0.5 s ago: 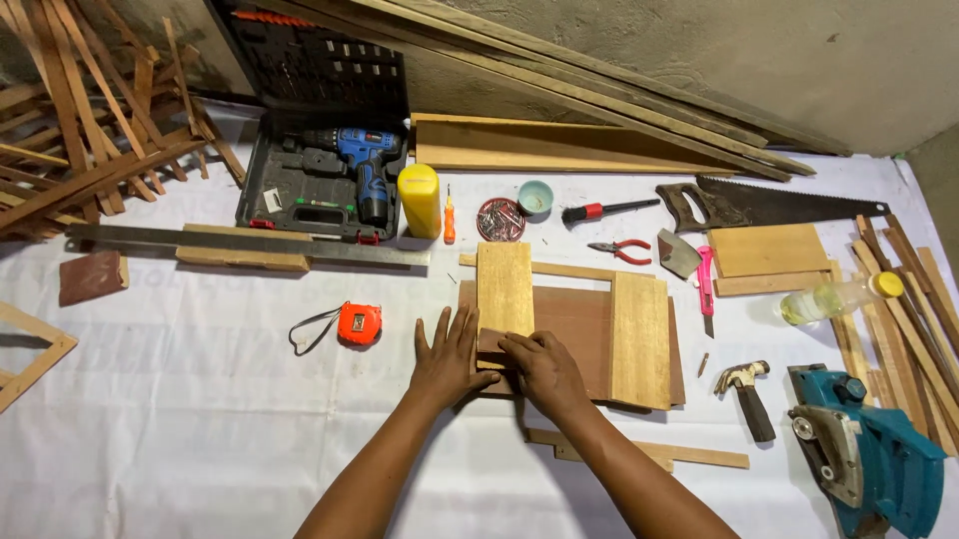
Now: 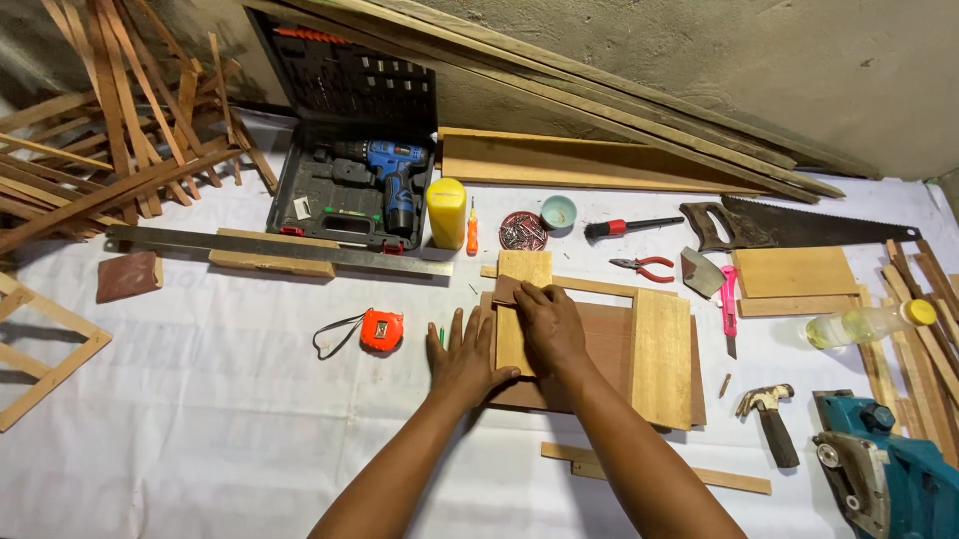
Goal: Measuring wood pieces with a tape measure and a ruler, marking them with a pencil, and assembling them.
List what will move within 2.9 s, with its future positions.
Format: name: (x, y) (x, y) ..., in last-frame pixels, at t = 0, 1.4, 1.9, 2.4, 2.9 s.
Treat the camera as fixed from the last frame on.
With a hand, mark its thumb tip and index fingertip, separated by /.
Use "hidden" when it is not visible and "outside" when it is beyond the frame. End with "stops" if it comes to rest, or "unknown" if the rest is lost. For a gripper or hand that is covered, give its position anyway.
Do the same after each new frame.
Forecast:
brown sandpaper block: (512, 292) (411, 435) (385, 448) stops
short light wooden plank: (518, 316) (518, 316) (511, 323) (517, 341) (498, 345)
left hand: (520, 375)/(488, 316) (405, 485)/(410, 434) (501, 371)/(478, 334) (506, 352)/(471, 331) (498, 368)/(466, 337)
right hand: (522, 310)/(517, 289) (408, 502)/(401, 462) (532, 373)/(546, 352) stops

